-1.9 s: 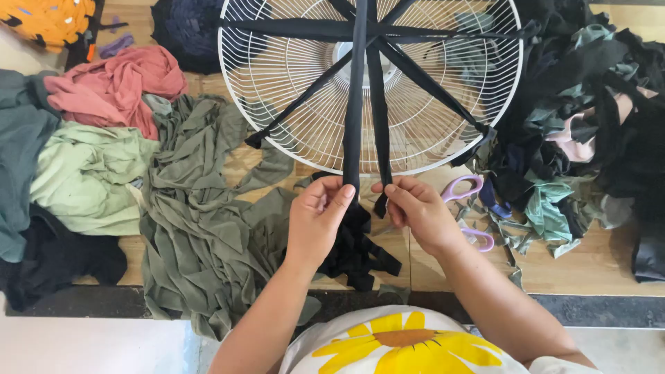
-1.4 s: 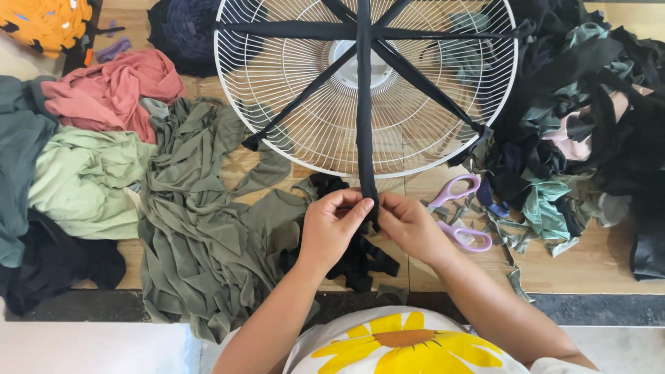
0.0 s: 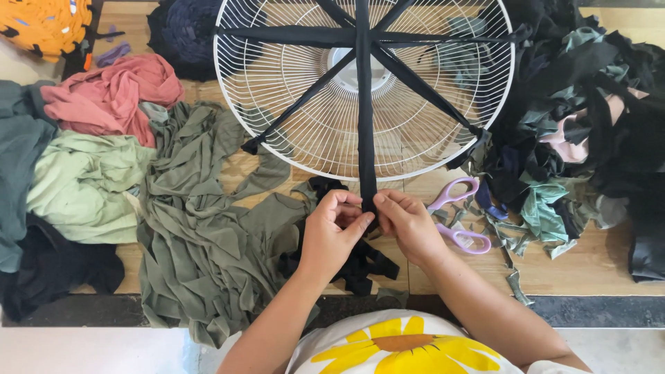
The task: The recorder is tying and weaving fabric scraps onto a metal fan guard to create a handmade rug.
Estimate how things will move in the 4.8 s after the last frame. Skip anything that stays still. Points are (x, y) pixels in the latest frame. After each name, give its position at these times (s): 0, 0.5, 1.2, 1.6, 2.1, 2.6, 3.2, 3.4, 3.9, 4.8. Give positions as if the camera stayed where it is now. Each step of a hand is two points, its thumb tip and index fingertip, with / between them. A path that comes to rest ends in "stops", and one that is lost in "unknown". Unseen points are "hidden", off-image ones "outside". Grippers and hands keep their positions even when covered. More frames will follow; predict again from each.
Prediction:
black fabric strip: (364, 81) (370, 80) (366, 82) (366, 83) (368, 80) (364, 75) (362, 73) (377, 71) (362, 71) (368, 71)
left hand: (372, 217)/(359, 204) (360, 192)/(361, 184) (367, 186)/(365, 177) (362, 187)/(364, 177) (365, 188)/(359, 182) (368, 192)/(355, 172) (362, 177)/(358, 169) (357, 174)/(355, 161) (355, 171)/(353, 162) (362, 169)/(343, 166)
right hand: (380, 198)/(373, 205) (378, 194)/(374, 195) (371, 192)/(370, 199) (381, 200)/(383, 193) (381, 184)/(365, 181) (368, 165)/(372, 168) (364, 155)/(367, 147) (361, 149)/(358, 142) (358, 145)/(356, 122) (374, 176)/(381, 169)

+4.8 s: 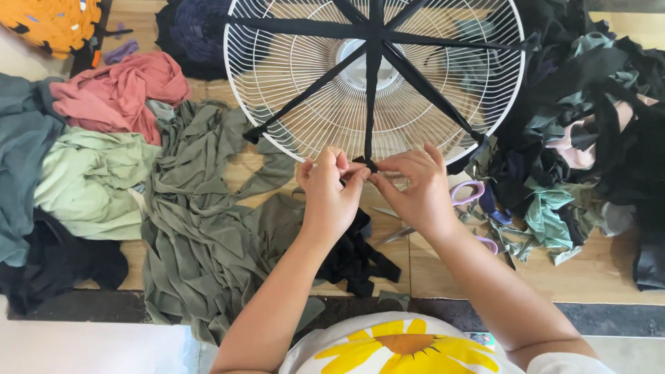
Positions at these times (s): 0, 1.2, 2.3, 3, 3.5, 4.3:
black fabric strip: hidden hidden hidden (406, 204) (408, 187) (383, 204)
left hand: (364, 170)/(345, 167) (371, 153)/(357, 148) (365, 234)/(366, 192) (318, 258)/(316, 245) (358, 229)/(365, 227) (371, 203)/(371, 197)
right hand: (376, 178)/(383, 170) (376, 196)/(385, 198) (365, 233)/(363, 224) (440, 185)/(438, 173) (497, 159)/(489, 152) (391, 223)/(383, 186)

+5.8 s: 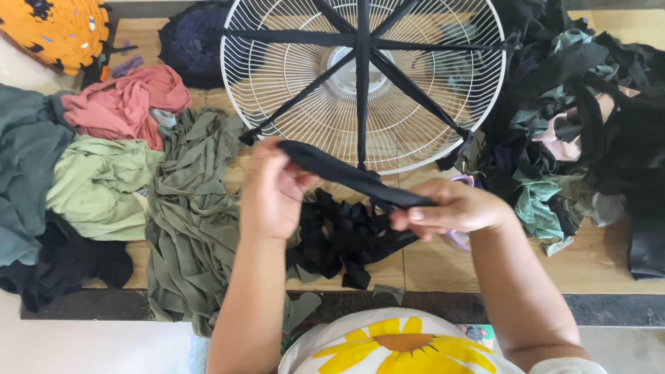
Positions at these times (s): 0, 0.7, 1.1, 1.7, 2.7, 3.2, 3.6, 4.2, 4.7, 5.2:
black fabric strip: (348, 176) (334, 168) (355, 155) (415, 110) (438, 92) (432, 88) (430, 95) (429, 96) (372, 108) (395, 101)
left hand: (279, 154)/(281, 141) (203, 142)/(201, 136) (295, 149)/(288, 148) (357, 171)/(347, 165) (370, 195)/(376, 191) (370, 194)/(373, 191) (370, 190)/(374, 191) (376, 197)/(377, 200) (381, 203)/(388, 196) (379, 169)/(378, 163)
right hand: (412, 218)/(400, 224) (445, 106)/(431, 104) (351, 194)/(345, 151) (371, 182)/(361, 137) (465, 74)/(460, 68) (421, 122)/(419, 111) (382, 174)/(373, 173) (401, 157)/(383, 151) (372, 115)/(354, 109) (391, 168)/(395, 149)

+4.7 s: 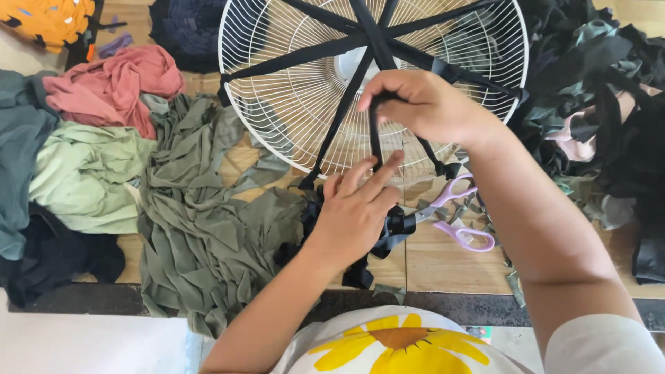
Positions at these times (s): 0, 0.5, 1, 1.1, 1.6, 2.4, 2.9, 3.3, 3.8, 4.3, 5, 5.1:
black fabric strip: (379, 109) (402, 103) (405, 100) (406, 99) (400, 100) (403, 100) (397, 107) (402, 107) (404, 108) (397, 103) (408, 109) (408, 109)
left hand: (385, 207)/(392, 200) (383, 172)/(383, 165) (388, 166)/(381, 155) (385, 167)/(379, 161) (386, 163)/(385, 160) (396, 162)/(390, 160) (374, 166)/(359, 170) (388, 185)/(388, 172) (379, 170)/(380, 168) (381, 175)/(387, 164) (396, 179)/(392, 171) (396, 182)/(392, 171)
right hand: (379, 117)/(360, 110) (396, 171)/(400, 152) (393, 173)/(399, 168) (392, 192)/(401, 190) (365, 195)/(365, 205) (389, 198)/(385, 204) (396, 230)/(398, 224) (400, 174)/(401, 168) (390, 186)/(394, 175) (400, 177)/(404, 167) (401, 187)/(407, 175) (406, 184)/(410, 177)

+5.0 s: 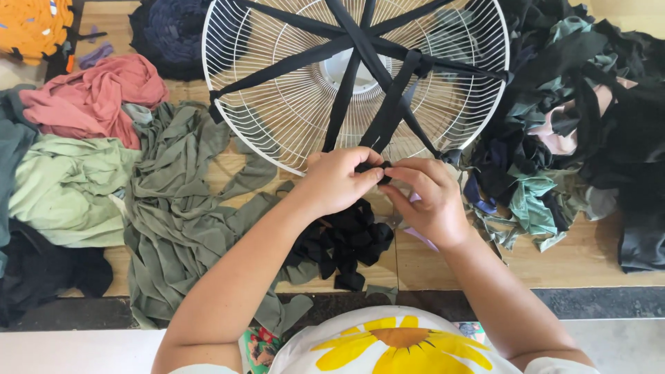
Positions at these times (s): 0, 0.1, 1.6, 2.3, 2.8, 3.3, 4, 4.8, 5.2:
white wire fan guard: (354, 65) (354, 65) (342, 74) (344, 62) (347, 62) (346, 75) stops
black fabric strip: (393, 106) (393, 106) (392, 87) (339, 38) (332, 56) (356, 80) (346, 100) (340, 106) (355, 106)
lilac-handled scissors: (414, 223) (414, 223) (414, 223) (414, 223) (414, 223) (414, 223) (416, 215) (392, 242) (421, 210)
left hand: (384, 176)/(379, 168) (384, 179)/(380, 169) (341, 86)/(336, 105) (273, 69)/(276, 76) (292, 118)/(308, 119) (361, 164)/(364, 169) (348, 217)/(358, 184) (352, 219)/(344, 176) (345, 233)/(359, 195)
right hand: (388, 184)/(394, 171) (394, 180)/(397, 173) (471, 124)/(481, 113) (460, 138)/(445, 117) (447, 162)/(424, 143) (365, 182)/(370, 173) (434, 205)/(430, 193) (406, 224)/(399, 214) (431, 198)/(441, 185)

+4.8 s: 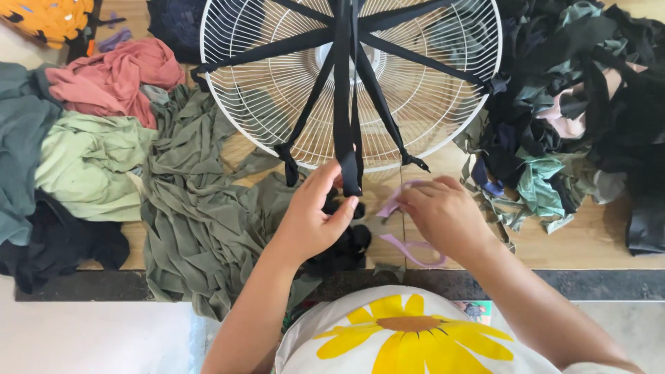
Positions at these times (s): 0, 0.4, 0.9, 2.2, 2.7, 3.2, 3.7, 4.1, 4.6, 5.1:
black fabric strip: (344, 88) (359, 91) (343, 90) (342, 79) (344, 83) (347, 83) (347, 85) (344, 86) (341, 88) (334, 83)
lilac-handled scissors: (395, 225) (424, 192) (471, 224) (380, 231) (427, 212) (420, 223) (415, 223) (418, 224) (419, 216) (427, 218)
left hand: (355, 203)/(347, 160) (349, 218)/(363, 181) (341, 218)/(345, 173) (362, 218)/(349, 148) (349, 210)/(348, 157) (353, 210)/(351, 173) (349, 197)/(356, 187) (350, 205)/(361, 192) (352, 205)/(363, 191) (332, 191)/(344, 177)
right hand: (410, 210)/(404, 200) (436, 183)/(445, 170) (473, 190)/(470, 195) (405, 273)/(387, 263) (447, 237)/(434, 217) (444, 251)/(434, 233) (455, 253)/(420, 238) (435, 252)/(420, 232) (434, 240)/(430, 226) (443, 230)/(445, 210)

